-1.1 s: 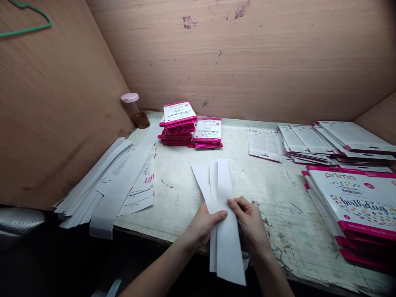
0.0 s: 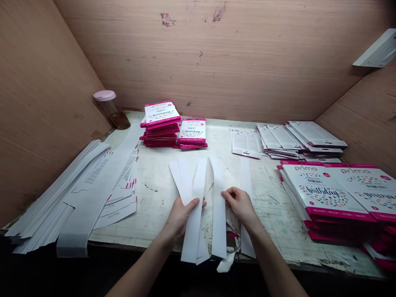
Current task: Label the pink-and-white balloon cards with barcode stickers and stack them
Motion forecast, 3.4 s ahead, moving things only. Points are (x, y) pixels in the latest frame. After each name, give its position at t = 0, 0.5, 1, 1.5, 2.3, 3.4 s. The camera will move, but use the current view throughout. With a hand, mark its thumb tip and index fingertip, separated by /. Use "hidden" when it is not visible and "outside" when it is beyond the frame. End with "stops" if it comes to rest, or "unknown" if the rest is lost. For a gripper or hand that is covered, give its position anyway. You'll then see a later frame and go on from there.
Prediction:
white paper strip: (219, 209) (228, 199) stops
white paper strip: (196, 210) (197, 211) (203, 210) (213, 206) (214, 197) (214, 197)
white paper strip: hidden hidden (191, 227) (195, 210) stops
white paper strip: hidden hidden (182, 207) (178, 205) (172, 206) (168, 214)
bunch of white paper strips: (187, 206) (187, 207) (182, 207) (178, 203) (168, 203) (40, 166)
left hand: (203, 198)/(198, 194) (201, 199)/(196, 192) (199, 196)/(192, 189) (194, 192)/(187, 184) (181, 191)/(179, 185) (48, 169)/(56, 158)
right hand: (221, 191)/(226, 199) (201, 191)/(207, 198) (202, 191)/(208, 197) (211, 188)/(215, 193) (173, 185)/(184, 189) (177, 191)/(181, 180)

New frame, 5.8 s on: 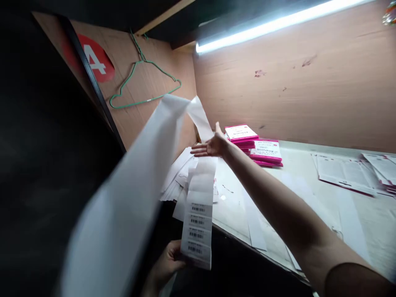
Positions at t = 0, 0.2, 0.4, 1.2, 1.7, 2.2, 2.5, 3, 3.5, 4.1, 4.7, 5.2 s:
long barcode sticker backing strip: (199, 210) (206, 214) (210, 221) (225, 207) (223, 205) (221, 206) (221, 195) (219, 197) (219, 198) (221, 195) (223, 196) (225, 192)
barcode sticker: hidden hidden hidden (225, 215) (225, 210) (224, 214) (184, 235) (185, 243) (188, 247) (191, 248) (187, 238) (190, 240)
barcode sticker: hidden hidden hidden hidden hidden hidden (221, 198) (220, 200) (221, 202) (222, 203) (224, 214) (196, 218)
left hand: (194, 263)/(197, 252) (200, 267)/(203, 260) (208, 288)/(217, 257) (228, 211)/(227, 203) (227, 199)/(224, 194) (223, 194)/(222, 192) (220, 177)/(221, 177) (224, 186)/(221, 185) (222, 184)/(220, 183) (225, 185)/(222, 182) (226, 188)/(225, 186) (227, 185)/(227, 185)
right hand: (214, 115)/(195, 136) (211, 177)/(216, 184) (213, 221)/(221, 214) (236, 221)/(233, 208) (237, 216)/(235, 202) (240, 225)/(234, 223) (200, 235)/(204, 239) (231, 203)/(229, 192) (231, 205)/(231, 195) (232, 204)/(231, 199) (239, 224)/(232, 216) (211, 212)/(223, 196)

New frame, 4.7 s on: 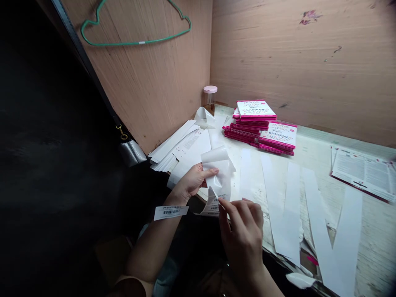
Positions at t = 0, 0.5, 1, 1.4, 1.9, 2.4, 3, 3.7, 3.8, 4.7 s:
long barcode sticker backing strip: (217, 177) (219, 173) (220, 176) (220, 178) (220, 177) (221, 177) (219, 175) (222, 175) (220, 176) (225, 166)
barcode sticker: (171, 212) (174, 215) (173, 223) (174, 226) (175, 228) (174, 222) (174, 228) (165, 243) (165, 245) (167, 247)
barcode sticker: (213, 196) (183, 196) (182, 206) (184, 210) (185, 212) (182, 206) (181, 206) (175, 223) (175, 225) (177, 228)
barcode sticker: hidden hidden (218, 187) (219, 184) (219, 186) (220, 186) (186, 187) (183, 206) (182, 208) (188, 209)
barcode sticker: hidden hidden hidden hidden hidden hidden (218, 185) (219, 185) (220, 185) (192, 186)
left hand: (222, 169)/(221, 167) (224, 167)/(224, 167) (226, 174)/(224, 170) (224, 171)/(222, 168) (224, 171)/(223, 168) (225, 173)/(223, 169) (221, 159)/(221, 160) (226, 170)/(223, 168) (226, 170)/(223, 168) (231, 171)/(227, 170)
right hand: (228, 209)/(222, 200) (200, 192)/(217, 178) (231, 190)/(231, 182) (229, 189)/(232, 181) (231, 189)/(234, 183) (232, 194)/(230, 197) (179, 226)/(186, 225) (234, 192)/(233, 183) (235, 191)/(234, 184) (210, 183)/(222, 176)

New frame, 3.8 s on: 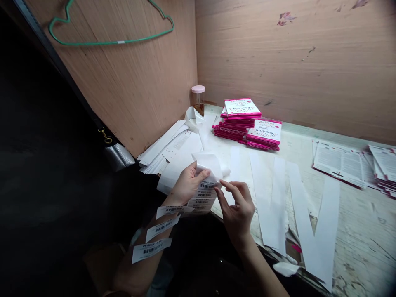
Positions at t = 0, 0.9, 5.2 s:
long barcode sticker backing strip: (208, 175) (212, 165) (210, 139)
barcode sticker: (207, 185) (178, 187) hidden
barcode sticker: (204, 194) (208, 196) (257, 170)
left hand: (212, 169)/(210, 168) (218, 170)/(214, 169) (303, 166)/(285, 163)
right hand: (222, 190)/(221, 182) (197, 183)/(208, 176) outside

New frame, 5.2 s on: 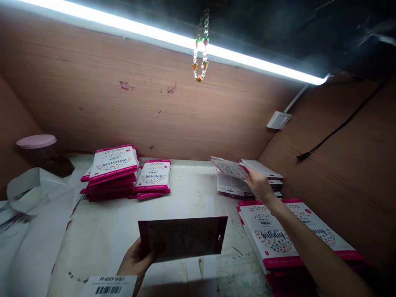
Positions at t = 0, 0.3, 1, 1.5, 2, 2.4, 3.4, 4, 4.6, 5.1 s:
white paper strip: hidden hidden (186, 255) (186, 255) (186, 255) outside outside (190, 242) (191, 248) (189, 252)
barcode sticker: (110, 287) outside outside outside outside outside outside outside outside (192, 258)
bunch of pink-and-white balloon cards: (183, 238) (202, 255) outside (244, 227) (190, 258) (193, 258) (193, 256) (187, 259) (192, 255) (187, 260)
pink-and-white balloon card: (230, 168) (174, 213) (174, 213) (174, 213) (174, 213) (170, 214) (174, 213) stops
left hand: (163, 242)/(161, 228) (164, 266)/(157, 245) (167, 289)/(161, 283) (190, 292)/(191, 256) outside/(186, 262) outside/(186, 260) outside/(190, 247) outside/(192, 244) (192, 271)/(190, 232) (191, 276)/(189, 232)
right hand: (250, 175)/(242, 172) (239, 255)/(231, 237) outside/(221, 289) (256, 235)/(264, 230) (204, 244)/(209, 234) (181, 214)/(178, 205) outside (189, 253)/(192, 256) outside (191, 248)/(195, 250)

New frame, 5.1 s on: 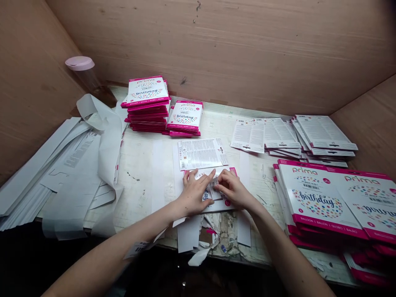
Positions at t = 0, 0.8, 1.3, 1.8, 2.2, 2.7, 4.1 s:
barcode sticker: (215, 190) (220, 187) (207, 147) (194, 107) stops
bunch of pink-and-white balloon cards: (210, 190) (212, 190) (204, 157) (194, 113) stops
pink-and-white balloon card: (202, 153) (202, 153) (202, 153) (202, 153) (201, 154) (220, 136) (214, 168)
left hand: (213, 201)/(216, 171) (212, 195)/(211, 172) (201, 138)/(195, 138) (200, 150)/(201, 141) (189, 159)/(176, 143) (195, 140)/(200, 142) (196, 171)/(198, 167)
right hand: (216, 183)/(219, 186) (219, 197)/(229, 181) (257, 211)/(262, 208) (246, 165)/(243, 158) (214, 149)/(215, 147) (243, 133)/(245, 129) (280, 147)/(279, 139)

